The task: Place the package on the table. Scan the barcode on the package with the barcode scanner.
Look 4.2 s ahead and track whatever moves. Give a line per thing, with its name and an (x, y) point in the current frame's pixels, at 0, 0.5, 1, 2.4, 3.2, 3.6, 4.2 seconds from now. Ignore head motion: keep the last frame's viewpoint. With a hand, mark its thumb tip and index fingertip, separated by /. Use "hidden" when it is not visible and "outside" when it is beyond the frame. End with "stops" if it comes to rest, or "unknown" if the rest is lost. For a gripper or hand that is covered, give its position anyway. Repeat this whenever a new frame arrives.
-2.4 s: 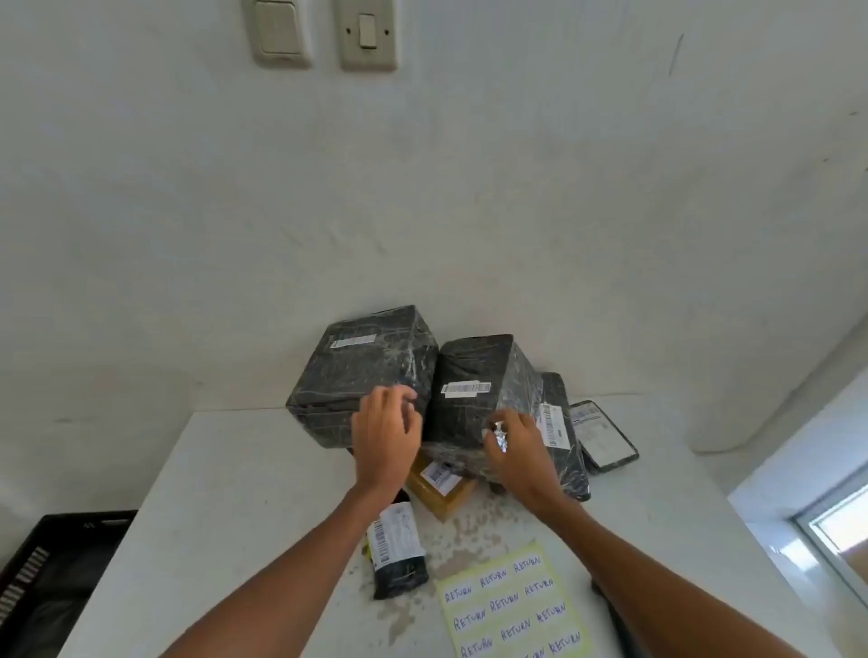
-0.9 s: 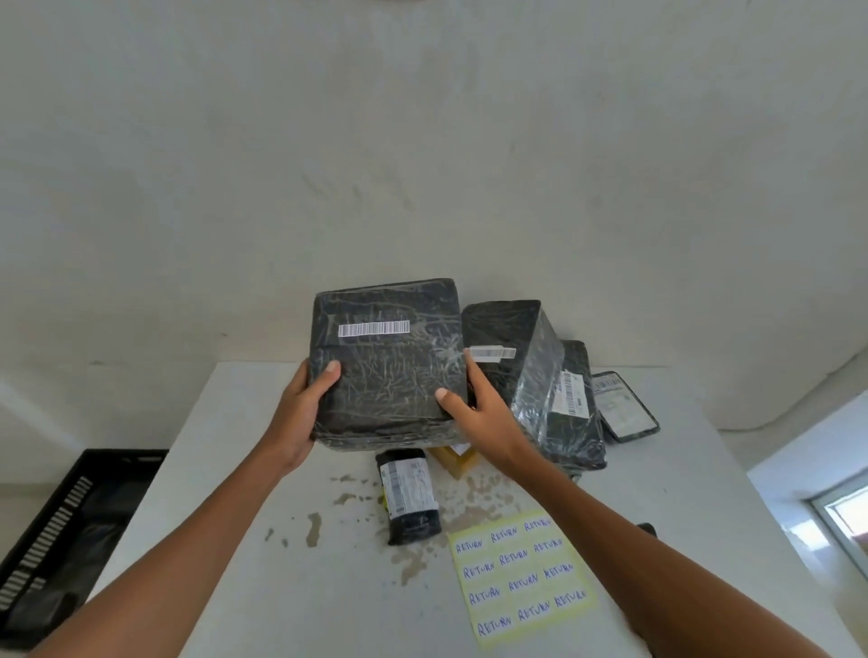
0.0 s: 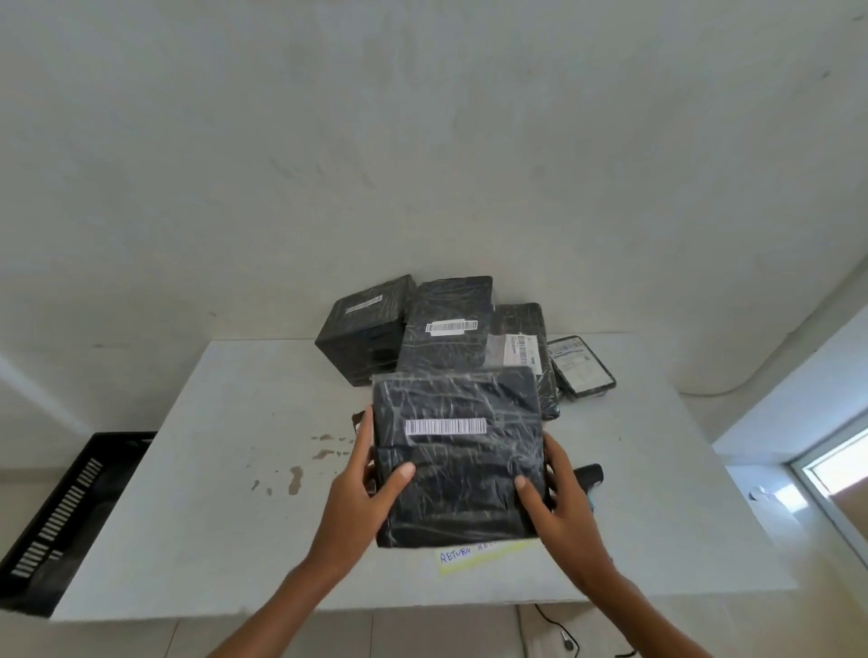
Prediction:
square black wrapped package: (458, 456) (448, 493) (412, 493) (488, 470) stops
black barcode scanner: (587, 482) (587, 482) (587, 482) (512, 490) (531, 504) (534, 510) (537, 510)
left hand: (410, 466)/(371, 406) (407, 486)/(382, 439) (372, 489)/(350, 448) (452, 464)/(423, 432) (452, 466)/(431, 438) stops
right hand: (519, 475)/(532, 429) (516, 493)/(515, 475) (489, 542)/(484, 511) (491, 488)/(498, 505) (503, 493)/(517, 521) (506, 497)/(517, 524) (507, 497)/(520, 531)

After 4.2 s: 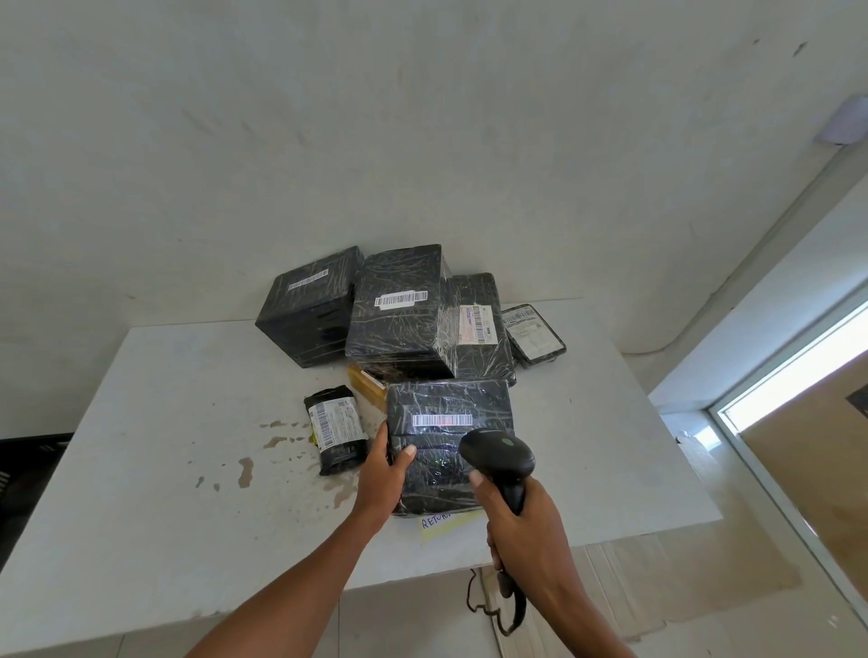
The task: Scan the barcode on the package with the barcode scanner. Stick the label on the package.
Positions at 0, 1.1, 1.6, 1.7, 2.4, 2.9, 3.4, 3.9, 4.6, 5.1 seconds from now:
square black wrapped package: (450, 445) (450, 445) (449, 446) (446, 448) (432, 448) (350, 445) (296, 447) (291, 444) stops
black barcode scanner: (505, 483) (504, 480) (543, 457) (557, 452) (536, 434) (539, 449) stops
left hand: (413, 445)/(390, 418) (413, 446)/(390, 419) (410, 444)/(384, 418) (405, 445)/(379, 421) (397, 444)/(379, 420) (302, 447)/(295, 422) (247, 443)/(233, 423) (411, 488)/(427, 479) (407, 466)/(404, 471) (412, 466)/(423, 457)
right hand: (474, 472)/(487, 503) (474, 467)/(483, 476) (525, 465)/(534, 470) (541, 462)/(553, 465) (523, 457)/(544, 438) (449, 495)/(456, 454) (415, 519)/(431, 469) (425, 494)/(434, 457) (436, 487)/(440, 460) (423, 461)/(420, 451)

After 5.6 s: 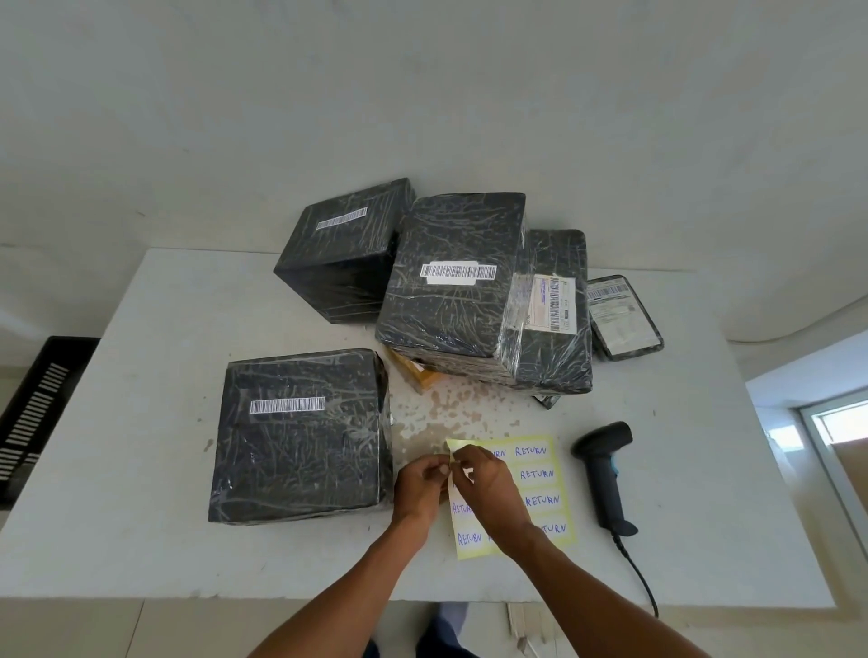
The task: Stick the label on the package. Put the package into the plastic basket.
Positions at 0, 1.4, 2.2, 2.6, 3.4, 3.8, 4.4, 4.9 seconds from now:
white RETURN label: (462, 456) (472, 437) (458, 424) (352, 435) (305, 438) stops
left hand: (442, 472)/(456, 464) (439, 476)/(435, 453) (437, 431)/(446, 420) (325, 431)/(332, 426) (269, 443)/(258, 433) (271, 443)/(255, 436) (276, 489)/(268, 447) (262, 466)/(231, 421)
right hand: (455, 463)/(454, 458) (476, 448)/(473, 450) (460, 453)/(458, 438) (360, 434)/(354, 436) (300, 439)/(308, 431) (310, 442)/(319, 420) (307, 470)/(329, 430) (300, 474)/(329, 419)

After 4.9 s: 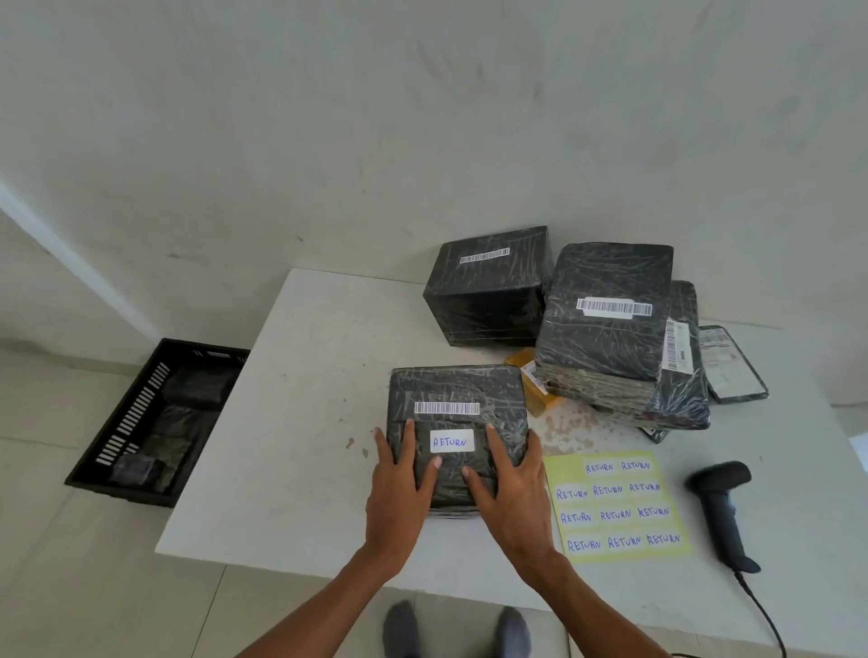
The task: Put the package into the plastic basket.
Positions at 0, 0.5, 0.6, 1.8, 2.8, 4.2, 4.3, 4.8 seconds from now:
square black wrapped package: (457, 437) (387, 446) (353, 458) (26, 464) (142, 390) (182, 368) stops
white RETURN label: (452, 441) (380, 450) (344, 464) (27, 463) (146, 390) (179, 372) stops
left hand: (435, 459)/(407, 418) (359, 468)/(334, 433) (323, 483)/(296, 448) outside (110, 412)/(98, 402) (118, 378)/(124, 369) (112, 373)/(120, 366) (135, 363)/(150, 349)
right hand: (466, 471)/(491, 425) (407, 488)/(431, 434) (373, 498)/(399, 440) (72, 447)/(105, 413) (163, 389)/(174, 374) (160, 367)/(167, 361) (151, 362)/(158, 356) (178, 360)/(181, 347)

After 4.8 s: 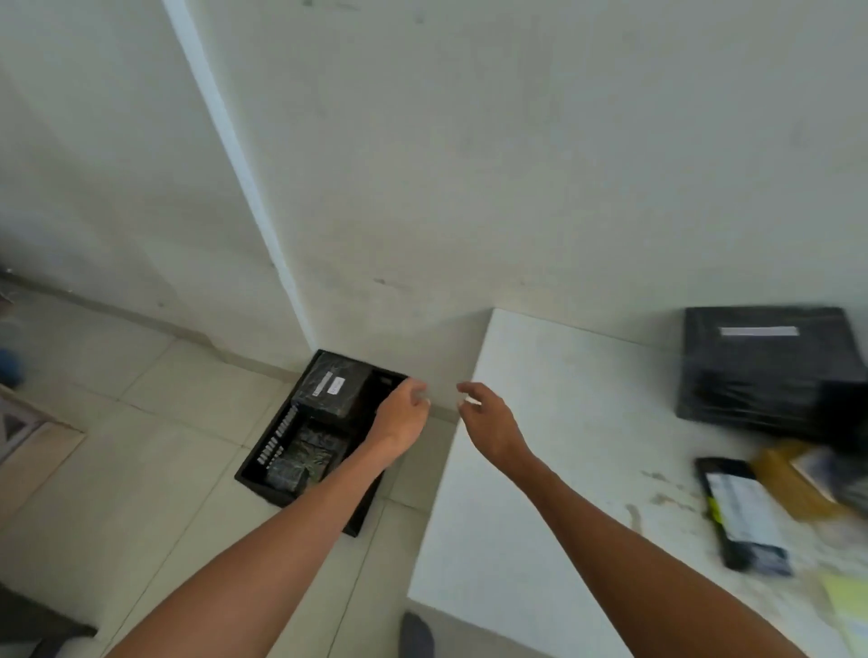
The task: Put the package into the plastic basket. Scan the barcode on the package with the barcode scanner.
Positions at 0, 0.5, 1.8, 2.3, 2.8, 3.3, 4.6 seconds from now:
left hand: (424, 400)/(427, 385) (694, 545)/(699, 532) outside outside outside outside outside
right hand: (465, 404)/(458, 388) (803, 568)/(781, 545) outside outside outside outside outside

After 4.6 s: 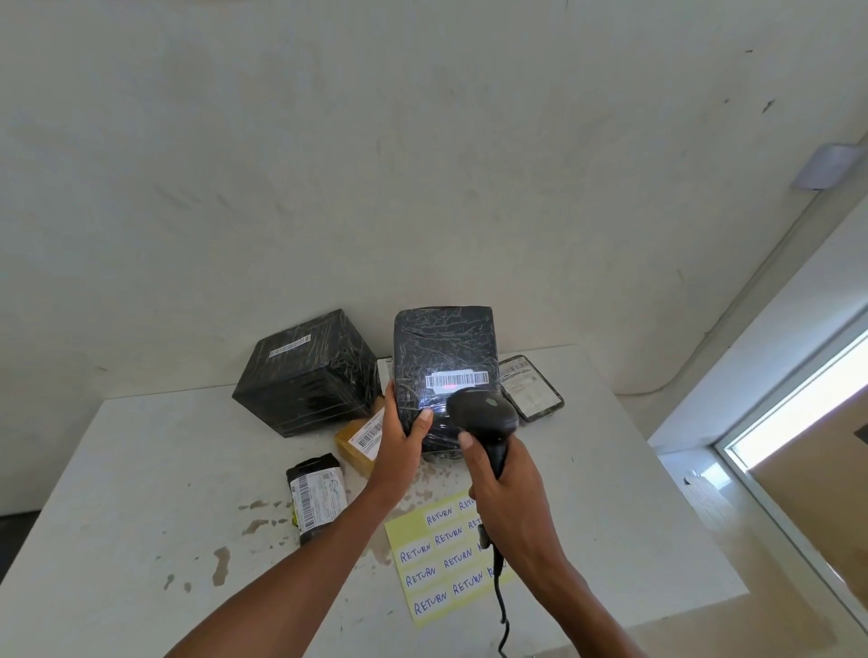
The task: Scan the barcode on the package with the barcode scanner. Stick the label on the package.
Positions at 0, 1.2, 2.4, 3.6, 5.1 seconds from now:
rectangular black wrapped package: (446, 379) (446, 378) (445, 380) (445, 378) (432, 367)
black barcode scanner: (490, 438) (487, 419) (501, 431) (486, 422) (531, 498)
left hand: (428, 409)/(398, 376) (427, 410)/(398, 377) (428, 413)/(395, 380) (427, 411)/(395, 379) (416, 386)/(387, 370)
right hand: (462, 437)/(468, 445) (463, 416)/(466, 427) (474, 434)/(478, 440) (461, 421)/(466, 433) (521, 521)/(539, 507)

